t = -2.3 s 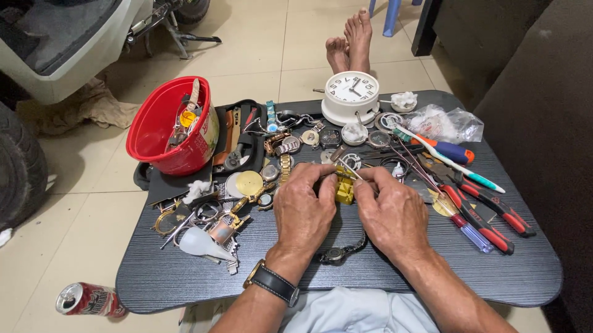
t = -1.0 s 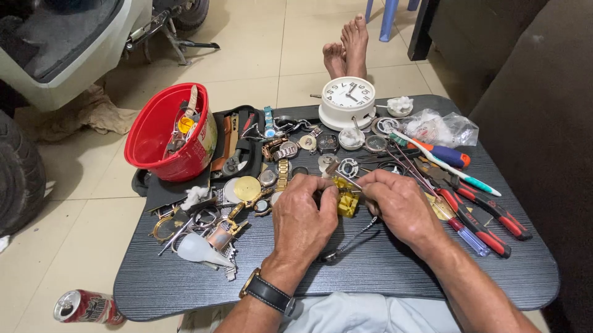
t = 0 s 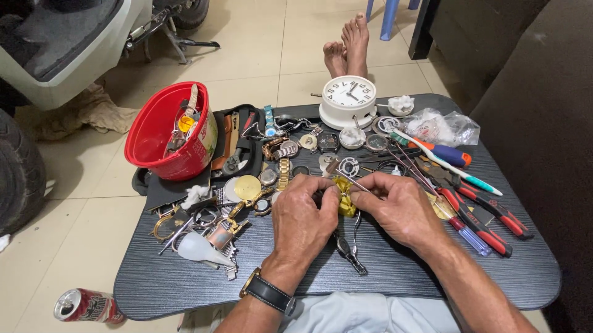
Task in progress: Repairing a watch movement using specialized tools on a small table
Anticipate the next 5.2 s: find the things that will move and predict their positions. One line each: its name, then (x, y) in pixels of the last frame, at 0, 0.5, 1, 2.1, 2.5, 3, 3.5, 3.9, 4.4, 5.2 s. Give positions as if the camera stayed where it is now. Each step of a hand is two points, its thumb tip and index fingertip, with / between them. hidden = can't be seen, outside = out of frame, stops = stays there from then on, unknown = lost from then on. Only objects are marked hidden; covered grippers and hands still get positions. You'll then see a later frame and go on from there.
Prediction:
yellow watch band holder block: (345, 198) (348, 196) (347, 198) (338, 194) (340, 196) (340, 197) (338, 196) (340, 195) (340, 196) (332, 199)
small watchmaker's hammer: (357, 184) (366, 173) (362, 173) (365, 173) (364, 173) (372, 172) (361, 185) (362, 187) (355, 184) (354, 185)
black metal-band wristwatch: (345, 246) (345, 245) (348, 246) (359, 240) (358, 241) (358, 241) (358, 237) (363, 234) stops
thin metal pin punch: hidden hidden hidden (312, 174) (331, 182) (330, 184) (325, 182) (329, 184) (324, 187) (315, 181)
left hand: (331, 188)/(334, 189) (333, 188)/(335, 188) (328, 190)/(333, 187) (315, 176)/(314, 166) (333, 187)/(332, 178) (336, 191)/(334, 182) (331, 186)/(330, 178) (334, 188)/(335, 178) (327, 190)/(332, 185) (310, 177)/(295, 159)
right hand: (351, 196)/(351, 189) (364, 190)/(367, 188) (357, 187)/(363, 184) (352, 192)/(354, 176) (349, 191)/(355, 174) (360, 194)/(367, 185) (351, 204)/(354, 196) (354, 195)/(353, 186) (353, 194)/(347, 186) (351, 194)/(350, 181)

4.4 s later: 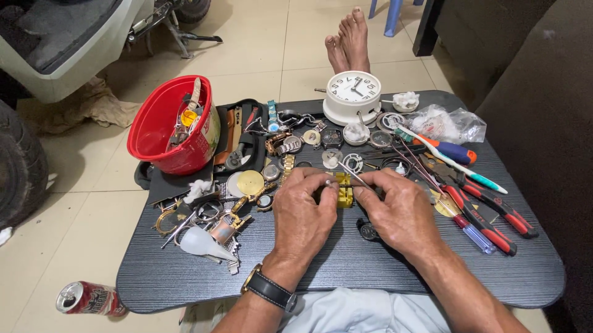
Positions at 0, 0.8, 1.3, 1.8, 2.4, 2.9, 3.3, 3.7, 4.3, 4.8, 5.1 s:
thin metal pin punch: (328, 182) (319, 176) (313, 172) (308, 173) (312, 174) (316, 173) (318, 174) (320, 175) (321, 174) (322, 174) (328, 176)
left hand: (331, 185)/(336, 181) (315, 172)/(299, 154) (329, 171)/(322, 173) (318, 167)/(323, 175) (322, 174)/(328, 186) (326, 174)/(331, 177) (327, 175)/(331, 183) (329, 174)/(333, 183) (331, 175)/(333, 175) (331, 175)/(334, 176) (334, 178)/(338, 177)

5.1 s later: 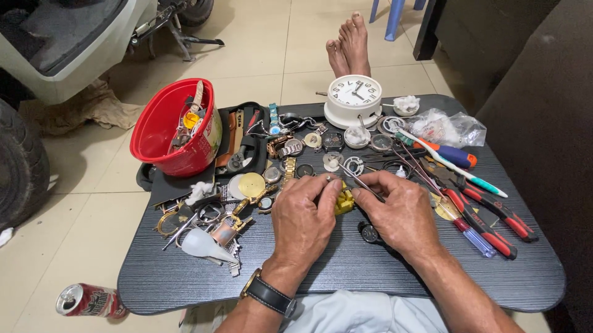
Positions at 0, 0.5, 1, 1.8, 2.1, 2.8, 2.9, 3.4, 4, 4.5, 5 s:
small watchmaker's hammer: (361, 183) (362, 167) (380, 176) (381, 176) (374, 180) (388, 173) (362, 187) (377, 182) (380, 176) (373, 183) (370, 186)
thin metal pin punch: (329, 179) (338, 181) (343, 182) (342, 181) (342, 182) (342, 181) (340, 179) (346, 183) stops
left hand: (335, 180)/(339, 179) (342, 185)/(340, 188) (345, 189)/(341, 191) (344, 188)/(341, 192) (343, 189)/(341, 191) (343, 188)/(339, 189) (342, 187)/(335, 196) (346, 190)/(340, 192) (345, 189)/(341, 187) stops
right hand: (356, 192)/(358, 180) (372, 175)/(370, 173) (390, 191)/(387, 189) (393, 190)/(392, 185) (383, 195)/(379, 190) (396, 190)/(400, 182) (374, 203)/(373, 204) (383, 198)/(381, 200) (387, 192)/(387, 192) (381, 195)/(378, 194) (377, 196)/(372, 192)

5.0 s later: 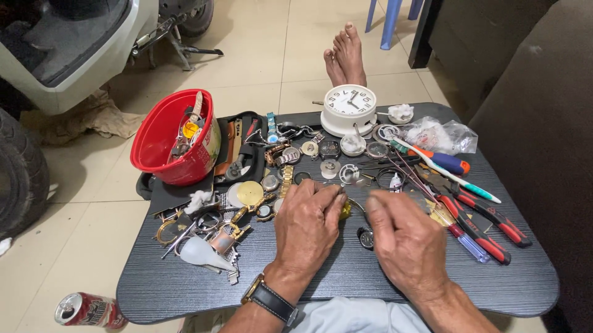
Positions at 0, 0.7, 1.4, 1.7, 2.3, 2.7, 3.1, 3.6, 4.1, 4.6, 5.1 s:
small watchmaker's hammer: (366, 192) (372, 190) (373, 187) (355, 191) (360, 188) (365, 188) (374, 180) (377, 173) (352, 191) (368, 184) (369, 183)
left hand: (342, 197)/(340, 195) (342, 198)/(341, 194) (341, 198)/(338, 194) (341, 197)/(339, 194) (341, 197)/(338, 193) (341, 197)/(337, 196) (340, 195)/(338, 195) (341, 196)/(337, 196) (340, 196)/(338, 194) (333, 191)/(332, 184) (338, 194)/(338, 189)
right hand: (373, 203)/(368, 199) (377, 203)/(373, 195) (383, 198)/(380, 190) (375, 199)/(371, 191) (368, 199)/(365, 196) (369, 202)/(360, 199) (380, 191)/(377, 184) (381, 187)/(374, 186) (360, 204)/(357, 205) (354, 197)/(357, 189) (349, 203)/(355, 188)

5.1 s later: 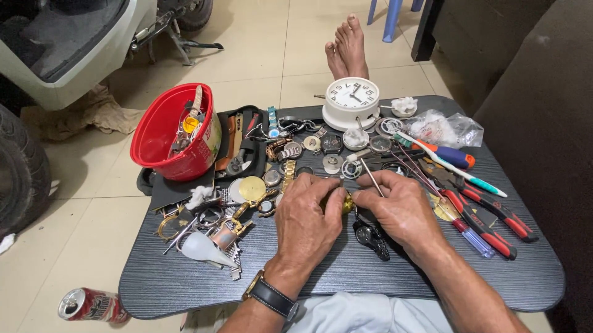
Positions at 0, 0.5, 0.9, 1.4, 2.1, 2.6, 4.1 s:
small watchmaker's hammer: (372, 178) (367, 178) (363, 170) (357, 182) (372, 169) (365, 174) (362, 180)
thin metal pin punch: hidden hidden hidden (343, 182) (336, 178) hidden (327, 175)
left hand: (340, 189)/(340, 184) (335, 189)/(337, 181) (344, 186)/(345, 182) (344, 190)/(344, 185) (340, 189)/(337, 191) (316, 178)/(327, 168) (328, 178)/(328, 177)
right hand: (351, 198)/(357, 183) (353, 200)/(353, 183) (358, 183)/(352, 179) (366, 195)/(365, 195) (379, 184)/(367, 190) (371, 186)/(361, 188) (359, 190)/(355, 189)

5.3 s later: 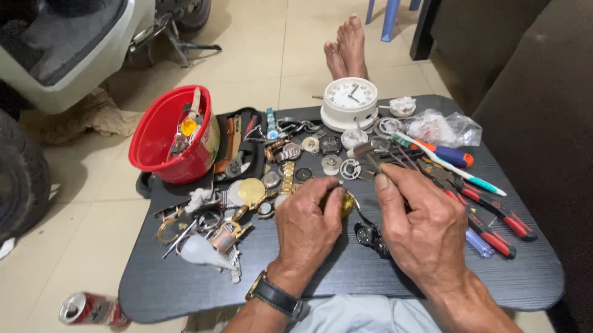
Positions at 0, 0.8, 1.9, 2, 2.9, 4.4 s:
yellow watch band holder block: (347, 203) (345, 203) (348, 213) (349, 214) stops
small watchmaker's hammer: (373, 164) (366, 185) (358, 185) (359, 185) (365, 176) (372, 169)
black metal-band wristwatch: (365, 235) (367, 235) (370, 239) (370, 239) (388, 244) (381, 238)
right hand: (383, 180)/(380, 167) (350, 204)/(353, 188) (344, 195)/(342, 188) (340, 197)/(341, 186) (353, 190)/(344, 191) (363, 189)/(365, 195)

